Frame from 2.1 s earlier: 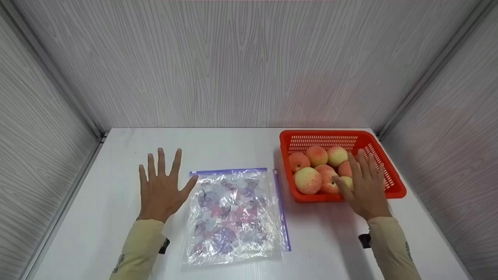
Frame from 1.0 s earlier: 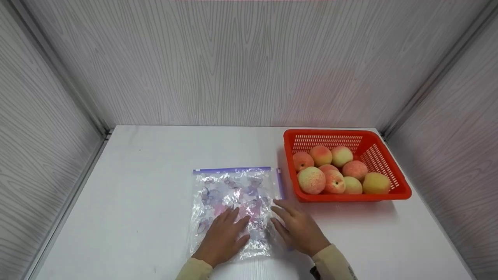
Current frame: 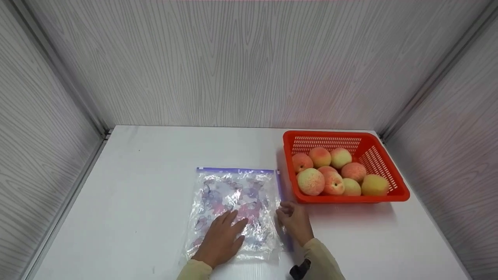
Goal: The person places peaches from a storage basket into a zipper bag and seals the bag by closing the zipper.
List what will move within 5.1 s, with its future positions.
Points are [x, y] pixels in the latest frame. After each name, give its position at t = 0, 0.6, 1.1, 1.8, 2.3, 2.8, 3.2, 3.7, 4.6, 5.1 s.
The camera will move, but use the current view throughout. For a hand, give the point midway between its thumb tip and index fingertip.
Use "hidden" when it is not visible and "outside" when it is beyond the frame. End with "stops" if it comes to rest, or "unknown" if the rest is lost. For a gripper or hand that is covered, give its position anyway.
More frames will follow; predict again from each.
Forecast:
clear patterned zipper bag with purple seal: [233, 213] [232, 213] [229, 214] [230, 213] [228, 210] [226, 208] [227, 206] [226, 206] [218, 210] [217, 210]
left hand: [242, 223] [243, 221] [258, 237] [250, 247] [236, 249] [217, 247] [205, 241] [226, 230] [260, 215] [260, 216]
right hand: [274, 205] [270, 210] [265, 215] [270, 207] [276, 206] [278, 209] [274, 218] [273, 231] [261, 237] [267, 208]

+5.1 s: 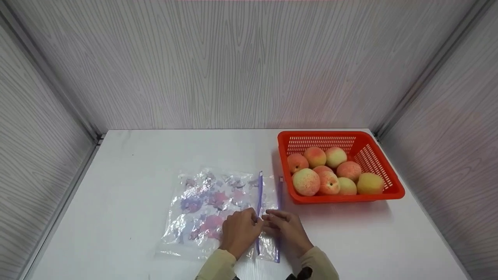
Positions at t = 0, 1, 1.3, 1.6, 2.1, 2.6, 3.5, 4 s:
clear patterned zipper bag with purple seal: [212, 214] [215, 217] [214, 217] [213, 218] [218, 222] [232, 224] [232, 222] [224, 220]
left hand: [256, 218] [259, 205] [257, 206] [257, 208] [245, 209] [219, 205] [229, 200] [234, 199]
right hand: [263, 210] [259, 202] [258, 203] [257, 205] [264, 206] [274, 206] [275, 212] [272, 208]

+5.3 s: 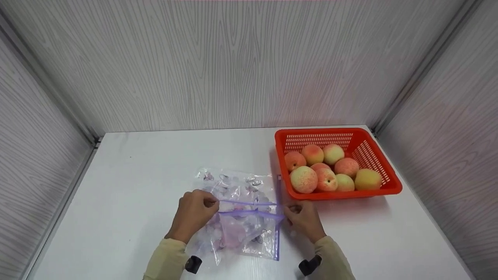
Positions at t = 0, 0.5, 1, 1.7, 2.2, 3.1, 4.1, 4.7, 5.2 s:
clear patterned zipper bag with purple seal: [236, 221] [225, 218] [219, 219] [218, 219] [217, 220] [217, 220] [215, 220] [215, 219] [212, 224]
pale yellow peach with pink blush: [303, 180] [303, 180] [303, 180] [303, 180] [302, 180] [303, 168] [253, 195] [247, 202] [222, 219]
left hand: [216, 200] [234, 200] stops
right hand: [280, 205] [274, 206] [280, 204] [296, 168] [293, 174] [302, 160] [256, 184] [248, 192] [254, 186]

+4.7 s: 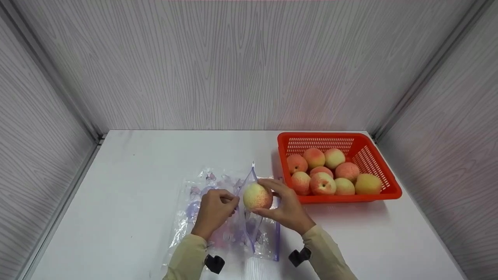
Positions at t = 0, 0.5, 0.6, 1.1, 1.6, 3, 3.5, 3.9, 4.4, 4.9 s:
clear patterned zipper bag with purple seal: [218, 218] [215, 223] [214, 223] [214, 223] [214, 223] [236, 212] stops
pale yellow peach with pink blush: [258, 198] [226, 209] stops
pink-orange dimpled peach: [322, 184] [322, 184] [322, 184] [322, 184] [322, 184] [322, 184] [322, 184] [321, 183] [322, 178] [314, 159]
left hand: [236, 196] [237, 196] [236, 196] [235, 196] [231, 195] [233, 184] stops
right hand: [251, 192] [257, 187] [260, 185] [271, 183] [259, 205] [300, 165] [315, 163] [314, 175] [316, 169] [311, 154]

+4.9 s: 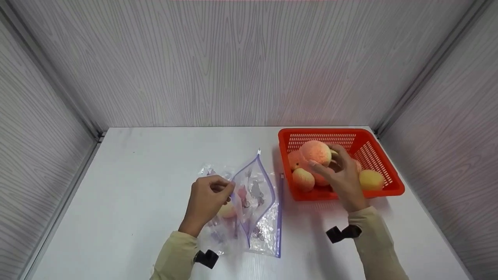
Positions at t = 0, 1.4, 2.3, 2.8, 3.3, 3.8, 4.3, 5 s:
pink-orange dimpled peach: [315, 156] [260, 186] [229, 230] stops
orange and yellow peach: [303, 179] [303, 179] [303, 179] [303, 179] [301, 177] [300, 178] [302, 177] [311, 159]
right hand: [312, 151] [259, 183] [286, 155] [305, 149] [296, 170] [294, 176] [295, 174] [309, 153]

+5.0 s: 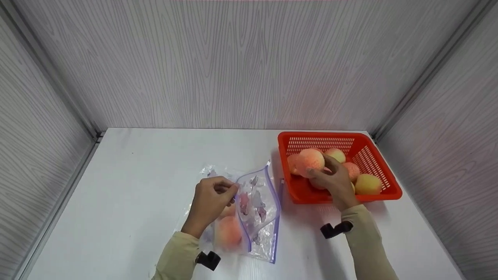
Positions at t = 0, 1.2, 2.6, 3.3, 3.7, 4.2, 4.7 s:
orange and yellow peach: [310, 163] [273, 188] [248, 207] stops
red and pale yellow peach: [318, 180] [318, 180] [318, 180] [318, 179] [315, 184] [313, 185] [319, 167]
right hand: [309, 156] [273, 186] [316, 154] [316, 174] [307, 179] [306, 180] [317, 158]

